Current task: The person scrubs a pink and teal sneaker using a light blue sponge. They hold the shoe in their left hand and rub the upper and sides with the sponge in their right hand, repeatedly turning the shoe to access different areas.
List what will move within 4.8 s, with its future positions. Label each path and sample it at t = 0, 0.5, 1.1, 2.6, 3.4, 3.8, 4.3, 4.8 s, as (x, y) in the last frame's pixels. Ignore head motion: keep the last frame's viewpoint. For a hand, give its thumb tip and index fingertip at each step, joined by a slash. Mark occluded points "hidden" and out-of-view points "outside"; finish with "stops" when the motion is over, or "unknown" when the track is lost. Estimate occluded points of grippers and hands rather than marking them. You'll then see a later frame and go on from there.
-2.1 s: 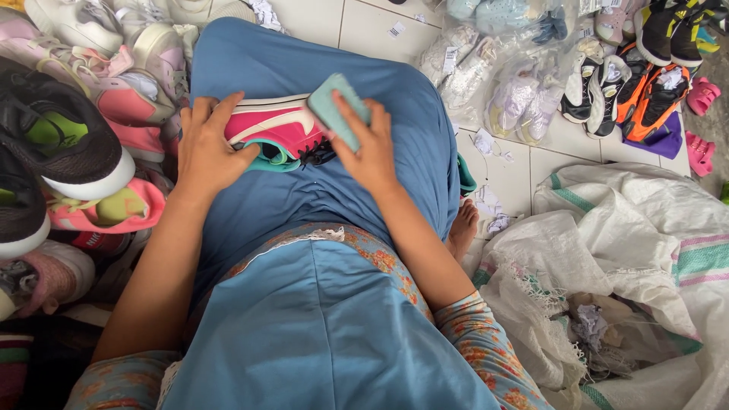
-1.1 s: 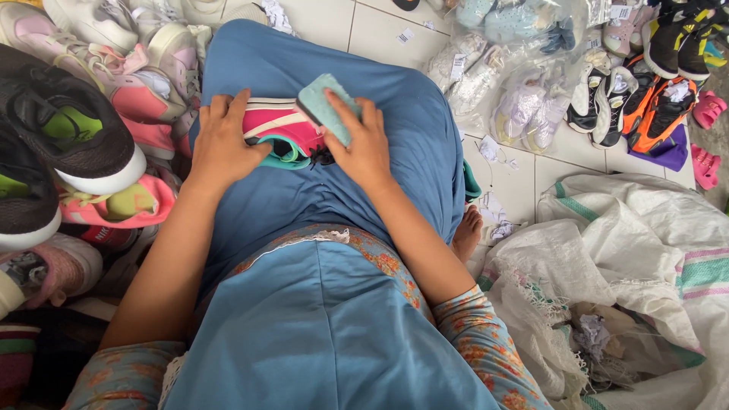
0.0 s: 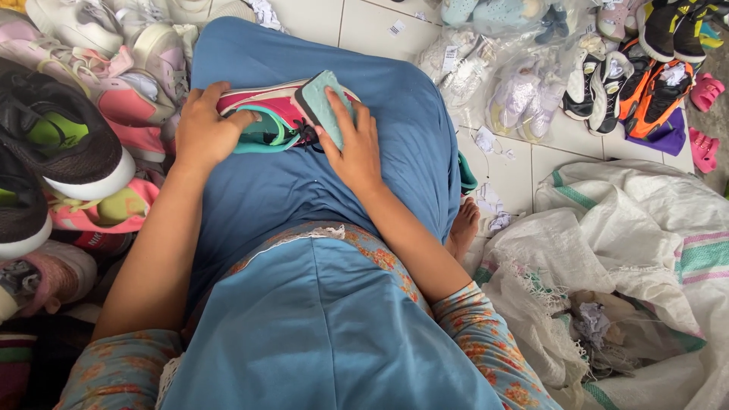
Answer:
pink and teal sneaker: (285, 114) (295, 94) (326, 90) (299, 83) (312, 88) (316, 91) (278, 118) (281, 128)
light blue layered sponge: (326, 107) (361, 94) (356, 92) (316, 123) (336, 100) (361, 93) (354, 103) (302, 124)
left hand: (249, 118)/(227, 89) (253, 118)/(246, 105) (289, 134)/(297, 120) (282, 131)/(301, 141) (294, 143)/(306, 147) (281, 140)/(277, 106) (236, 140)/(223, 89) (244, 153)/(241, 96)
right hand: (320, 129)/(330, 93) (350, 110)/(371, 77) (349, 113)/(376, 79) (316, 144)/(322, 105) (329, 122)/(343, 85) (350, 114)/(371, 78) (343, 125)/(352, 89) (303, 151)/(299, 112)

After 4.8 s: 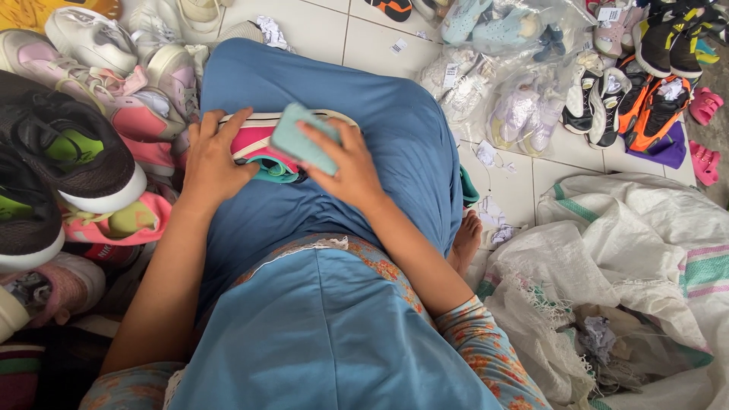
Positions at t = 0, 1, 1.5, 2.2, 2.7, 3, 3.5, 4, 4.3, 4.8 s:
pink and teal sneaker: (285, 141) (295, 137) (291, 128) (303, 110) (317, 95) (321, 98) (306, 104) stops
light blue layered sponge: (305, 138) (341, 121) (335, 123) (369, 108) (354, 112) (333, 124) (335, 125) (331, 132) (346, 128) (323, 127)
left hand: (249, 166)/(247, 111) (251, 158)/(247, 109) (249, 140)/(241, 104) (260, 145)/(253, 124) (288, 148)/(283, 131) (301, 156)/(315, 157) (293, 155)/(311, 157) stops
right hand: (306, 164)/(302, 127) (333, 147)/(340, 108) (327, 146)/(341, 109) (353, 128)/(379, 96) (342, 132)/(371, 99) (328, 143)/(351, 106) (329, 149)/(342, 110) (328, 161)/(337, 121) (338, 155)/(351, 116) (322, 149)/(335, 111)

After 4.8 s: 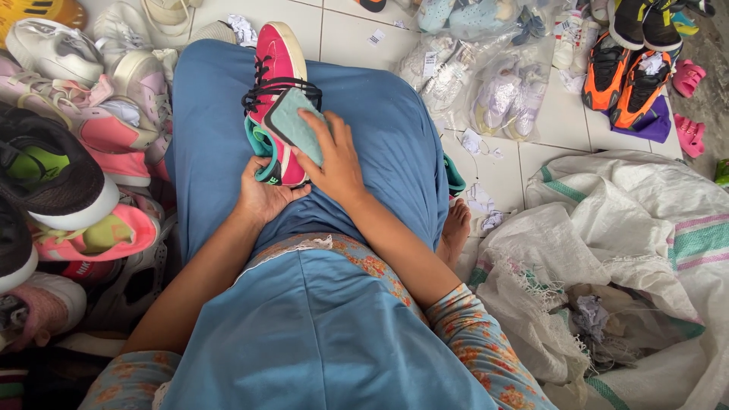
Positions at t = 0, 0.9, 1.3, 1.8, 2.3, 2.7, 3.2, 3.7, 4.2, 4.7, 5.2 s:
pink and teal sneaker: (276, 100) (292, 108) (307, 114) (311, 115) (291, 108) (282, 105) (273, 100) (281, 105) (297, 105) (273, 102) (258, 135)
light blue layered sponge: (296, 125) (338, 99) (357, 90) (340, 96) (335, 104) (321, 113) (293, 139) (315, 116) (329, 108) stops
left hand: (266, 157)/(290, 154) (279, 162)/(297, 161) (290, 168)/(295, 153) (293, 173)/(292, 143) (279, 162)/(297, 159) (273, 160)/(293, 160) (267, 159)/(290, 158) (272, 159)/(294, 158) (285, 165)/(290, 149) (231, 158)/(218, 110) (221, 161)/(211, 113)
right hand: (298, 148)/(307, 109) (325, 119)/(343, 85) (339, 110)/(362, 76) (333, 114)/(354, 82) (325, 124)/(343, 90) (314, 139)/(327, 101) (304, 162)/(304, 122) (312, 141)/(322, 104) (321, 133)/(336, 96) (324, 128)/(341, 93) (316, 135)/(323, 98)

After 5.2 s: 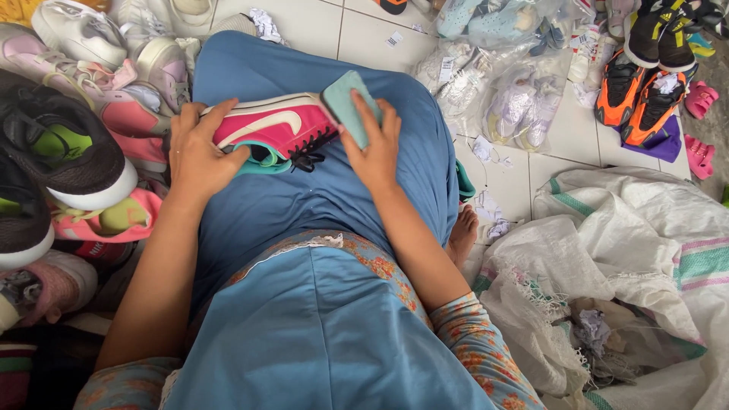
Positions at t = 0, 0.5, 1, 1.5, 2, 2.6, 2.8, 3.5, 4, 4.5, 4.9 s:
pink and teal sneaker: (279, 129) (284, 132) (263, 105) (228, 72) (224, 63) (306, 81) (308, 92) (304, 116) (284, 136) (285, 144) (288, 143)
light blue layered sponge: (351, 108) (290, 136) (345, 120) (317, 102) (390, 63) (332, 119) (356, 111) (381, 100) (324, 130) (313, 127) (317, 114)
left hand: (240, 152)/(235, 104) (243, 160)/(228, 99) (223, 132)/(201, 96) (189, 125)/(172, 102) (184, 121)/(170, 101) (288, 140)/(302, 142) (288, 150)/(299, 143) (261, 153)/(258, 108) (244, 153)/(246, 103) (252, 162)/(247, 113) (254, 164)/(248, 113)
right hand: (335, 132)/(347, 96) (294, 157)/(290, 123) (352, 131)/(331, 127) (335, 110)/(326, 116) (389, 69)/(405, 68) (326, 140)/(352, 99) (343, 131)/(370, 95) (364, 119)/(389, 87) (323, 150)/(330, 113) (311, 152)/(312, 114) (318, 140)/(344, 94)

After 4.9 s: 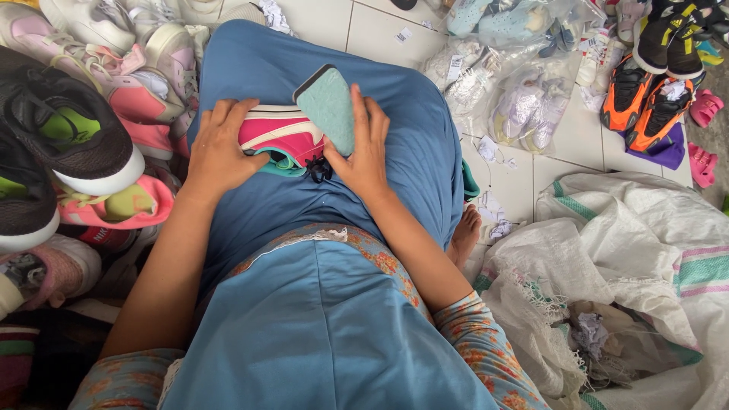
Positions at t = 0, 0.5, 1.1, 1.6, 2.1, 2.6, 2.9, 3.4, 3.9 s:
light blue layered sponge: (327, 108) (323, 126) (286, 128) (308, 99) (291, 128) (274, 137) (292, 117) (315, 122) (356, 110)
left hand: (261, 157)/(256, 105) (260, 156)/(255, 104) (263, 158)/(255, 105) (262, 159)/(255, 107) (262, 159)/(254, 108) (265, 156)/(239, 93) (262, 161)/(245, 99) (268, 149)/(249, 102) (270, 138)/(247, 99)
right hand: (327, 135)/(355, 89) (320, 149)/(331, 112) (290, 155)/(285, 121) (308, 133)/(306, 93) (294, 156)/(301, 112) (282, 161)/(269, 132) (296, 145)/(282, 114) (317, 145)/(312, 115) (345, 135)/(351, 102)

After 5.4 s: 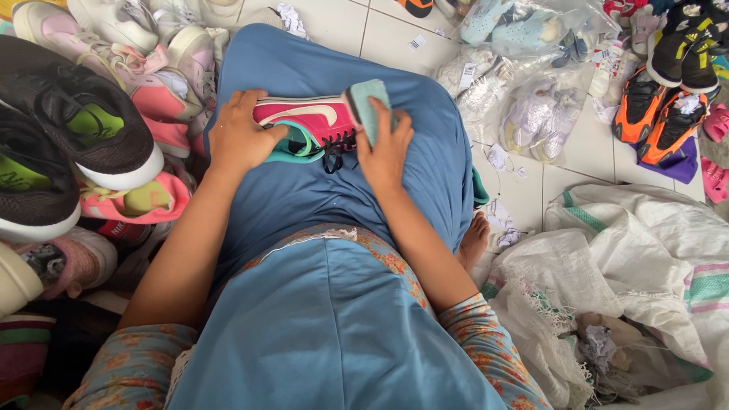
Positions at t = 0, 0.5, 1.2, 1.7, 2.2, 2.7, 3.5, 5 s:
pink and teal sneaker: (312, 126) (308, 121) (319, 102) (336, 87) (313, 87) (313, 84) (329, 90) (302, 124)
light blue layered sponge: (368, 109) (373, 109) (397, 101) (369, 102) (362, 107) (326, 124) (354, 106) (350, 113)
left hand: (283, 129)/(262, 99) (276, 123)/(258, 96) (280, 123)/(275, 101) (306, 134)/(309, 116) (300, 138)/(316, 145) (299, 139)/(318, 145) (310, 144)/(323, 142) (267, 144)/(266, 95)
right hand: (360, 134)/(369, 102) (359, 132)/(371, 102) (377, 120)/(399, 93) (359, 124)/(383, 96) (349, 130)/(367, 98) (330, 149)/(338, 113) (346, 132)/(361, 99) (348, 135)/(351, 104)

